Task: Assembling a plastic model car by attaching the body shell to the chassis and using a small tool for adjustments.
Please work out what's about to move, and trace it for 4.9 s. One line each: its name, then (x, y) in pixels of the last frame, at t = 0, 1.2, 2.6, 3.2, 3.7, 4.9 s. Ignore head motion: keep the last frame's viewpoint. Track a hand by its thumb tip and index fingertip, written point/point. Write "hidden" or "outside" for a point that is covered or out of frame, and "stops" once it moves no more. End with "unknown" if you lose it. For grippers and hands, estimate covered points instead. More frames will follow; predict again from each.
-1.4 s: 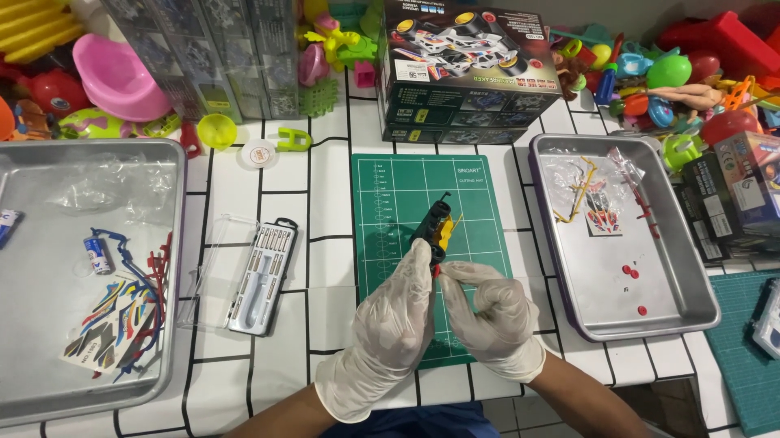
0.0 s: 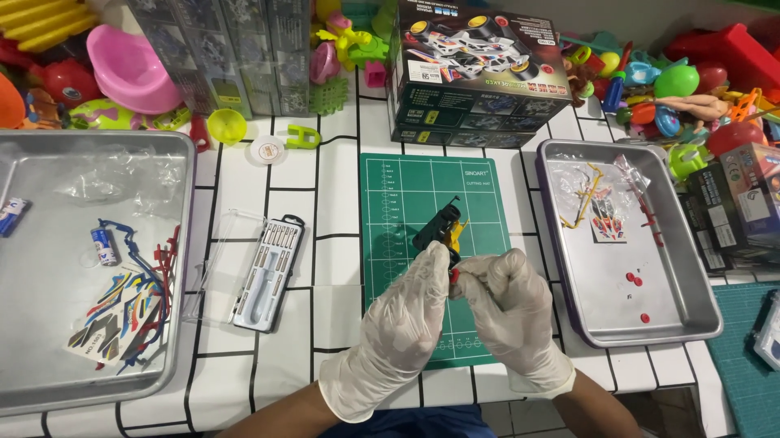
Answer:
yellow and black model car: (441, 235) (453, 250) (468, 277) (471, 282) (466, 282) (458, 238)
left hand: (444, 347)/(442, 256) (442, 274)/(425, 240) (425, 289)/(445, 263) (437, 279)/(444, 261) (434, 280)/(440, 257) (433, 276)/(432, 252)
right hand: (467, 276)/(498, 293) (454, 264)/(457, 266) (459, 270)/(495, 249) (452, 281)/(463, 276) (450, 277)/(462, 272) (441, 265)/(450, 262)

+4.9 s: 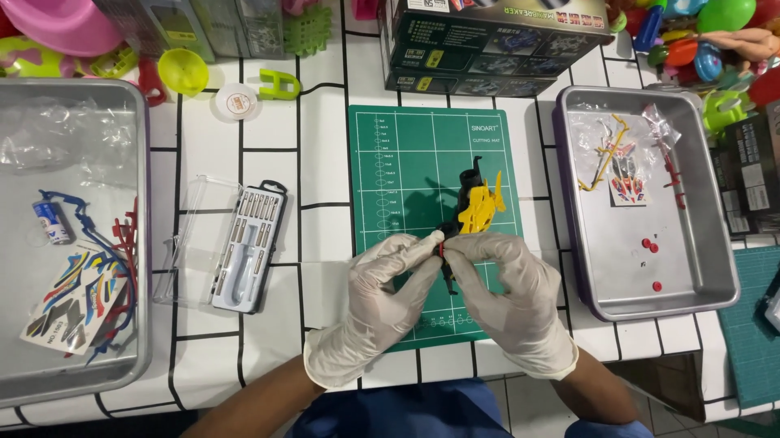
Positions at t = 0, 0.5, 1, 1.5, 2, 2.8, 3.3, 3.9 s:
yellow and black model car: (470, 219) (478, 227) (458, 223) (451, 320) (459, 285) (440, 229) (450, 239) (454, 233)
sticker sheet with blue, yellow and black stripes: (73, 301) (73, 301) (73, 301) (73, 301) (73, 301) (28, 323) (66, 307) (66, 307)
left hand: (440, 261)/(439, 235) (430, 247)/(427, 225) (407, 232)/(408, 216) (392, 280)/(395, 268) (381, 344)/(377, 302) (48, 325)/(31, 301) (20, 321)/(37, 301) outside
right hand: (450, 250)/(462, 249) (445, 243)/(453, 241) (522, 284)/(531, 267) (480, 367)/(526, 337) (459, 315)/(480, 263) (449, 257)/(465, 201) (454, 267)/(474, 215) (460, 260)/(483, 205)

